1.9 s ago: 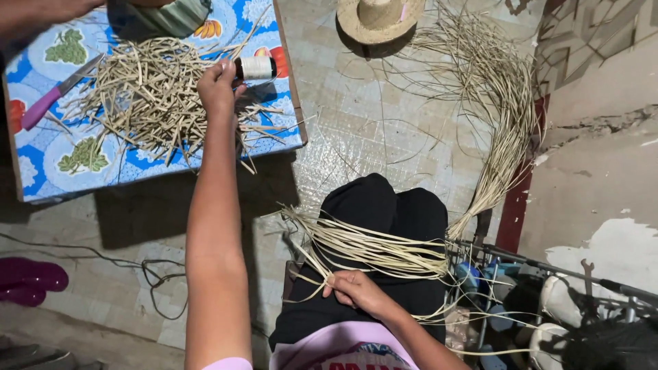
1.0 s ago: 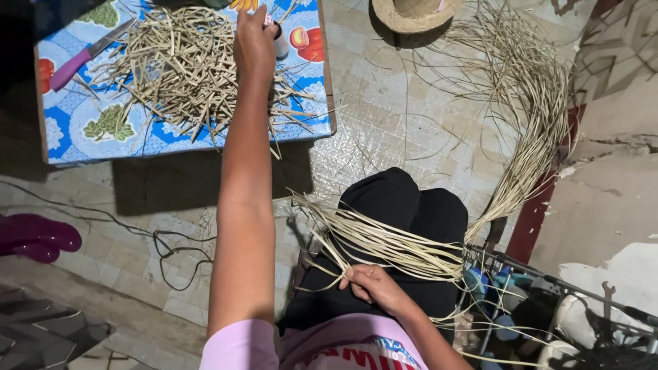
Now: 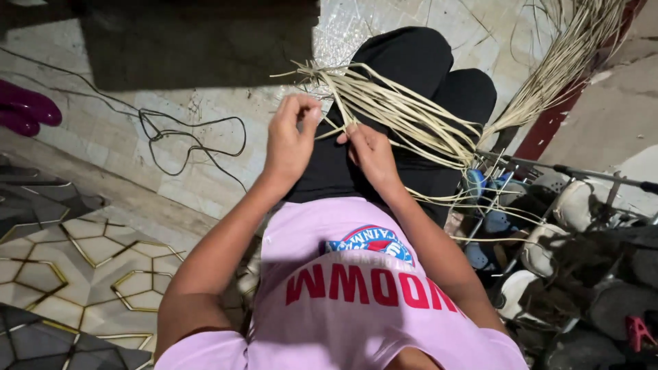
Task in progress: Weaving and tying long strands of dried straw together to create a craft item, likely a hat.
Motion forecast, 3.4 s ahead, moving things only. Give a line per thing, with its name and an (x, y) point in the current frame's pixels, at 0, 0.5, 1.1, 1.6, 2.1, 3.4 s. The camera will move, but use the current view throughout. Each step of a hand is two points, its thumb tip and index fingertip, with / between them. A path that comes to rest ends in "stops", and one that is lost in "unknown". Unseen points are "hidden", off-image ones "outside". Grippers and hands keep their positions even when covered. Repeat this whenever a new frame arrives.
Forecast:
small partly woven straw bunch: (350, 125) (348, 139) (352, 139) (355, 140) (356, 147) (357, 170)
left hand: (319, 110)/(320, 108) (346, 138)/(345, 133) (346, 135)/(349, 133) (344, 133)/(349, 129) (349, 141)/(345, 143) (398, 118)/(403, 72)
right hand: (352, 129)/(340, 144) (355, 137)/(349, 157) (356, 143)/(351, 156) (352, 149)/(363, 142) (356, 164)/(360, 157) (454, 91)/(454, 90)

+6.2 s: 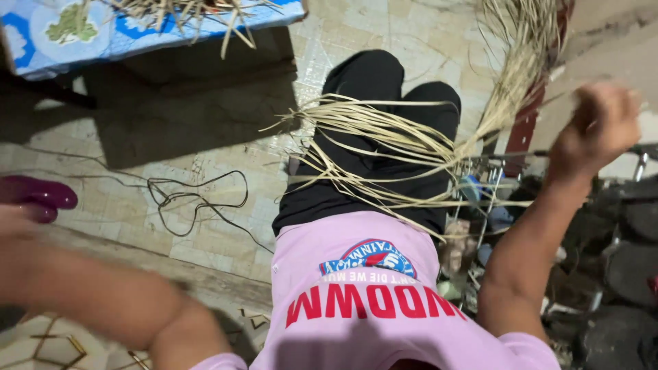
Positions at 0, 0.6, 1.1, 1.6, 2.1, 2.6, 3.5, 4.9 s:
single long straw strand: hidden (358, 186) (365, 161) (374, 157) (382, 156) (402, 161) (256, 94) (415, 92)
right hand: (589, 105)/(585, 96) (380, 182)/(377, 179) (448, 144)/(445, 142) (478, 144)/(476, 142) (505, 147)/(505, 145) (556, 137)/(553, 138) (626, 113)/(616, 121) (523, 87)/(527, 81)

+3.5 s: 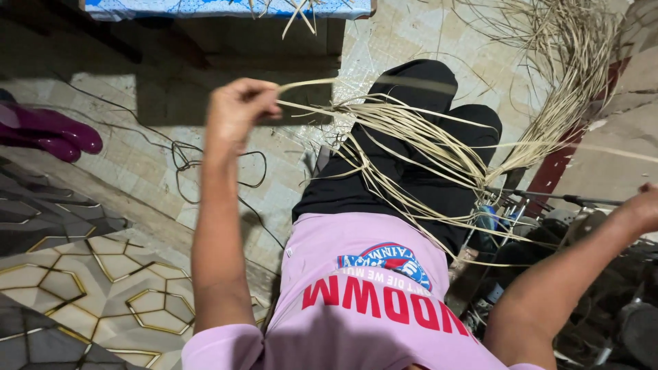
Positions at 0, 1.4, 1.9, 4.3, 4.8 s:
single long straw strand: (308, 83) (491, 109) (405, 109) (467, 118) (454, 119)
left hand: (275, 93)/(272, 85) (289, 97)/(297, 86) (201, 136)/(212, 124) (358, 156)/(356, 158) (354, 160)/(357, 155)
right hand: outside/(657, 185) (599, 126)/(609, 120) (383, 154)/(386, 154) (620, 188)/(613, 197) (363, 155)/(364, 154)

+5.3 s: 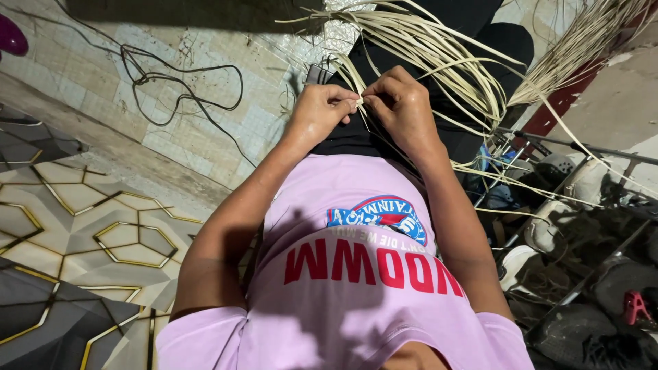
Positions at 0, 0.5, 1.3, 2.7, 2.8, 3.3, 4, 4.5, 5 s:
right hand: (370, 99)/(369, 98) (360, 120)/(374, 110) (362, 83)/(367, 84) (373, 96)/(377, 93) (374, 95)/(379, 94) (373, 96)/(376, 93) (360, 98)/(361, 93) (371, 122)/(377, 118) (382, 111)/(389, 108)

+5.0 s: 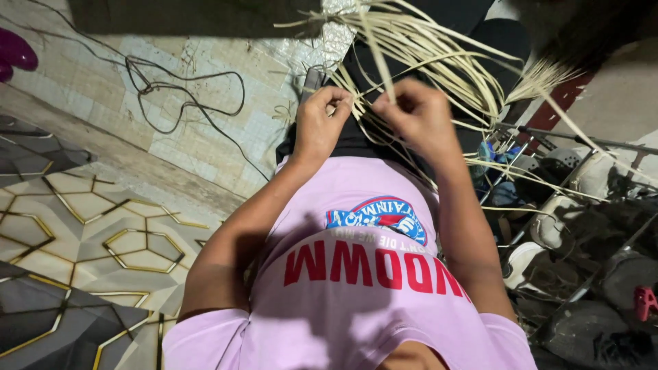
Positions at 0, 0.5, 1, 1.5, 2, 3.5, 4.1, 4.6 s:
single long straw strand: (481, 56) (481, 54) (485, 56) (489, 52) (495, 56) (456, 116) (458, 118) hidden
left hand: (349, 102)/(352, 99) (351, 106)/(354, 103) (348, 107)/(350, 105) (351, 105)/(349, 108) (351, 102)/(352, 100) (146, 4)/(154, 19) (365, 93)/(346, 103) (354, 89)/(345, 104)
right hand: (377, 112)/(383, 109) (363, 113)/(370, 110) (356, 97)/(362, 98) (393, 47)/(388, 39) (361, 104)/(368, 112) (366, 116)/(379, 119) (366, 117)/(373, 118) (518, 178)/(517, 179)

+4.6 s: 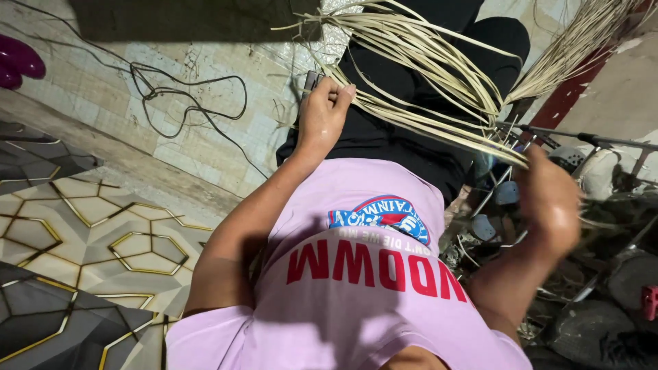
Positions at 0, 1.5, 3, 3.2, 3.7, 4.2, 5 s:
small partly woven straw bunch: (362, 100) (354, 97) (353, 99) (353, 98) (355, 100) (348, 102) (360, 99)
left hand: (352, 86)/(343, 102) (342, 98)/(346, 92) (347, 90)/(351, 88) (347, 84)/(344, 87) (350, 88)/(346, 89) (339, 106)/(340, 102) (355, 104)/(356, 96)
right hand: (520, 172)/(519, 173) (361, 102)/(359, 96) (357, 109)/(366, 103) (358, 109)/(365, 104) (358, 108)/(364, 102) (354, 108)/(357, 98) (365, 100)/(366, 96)

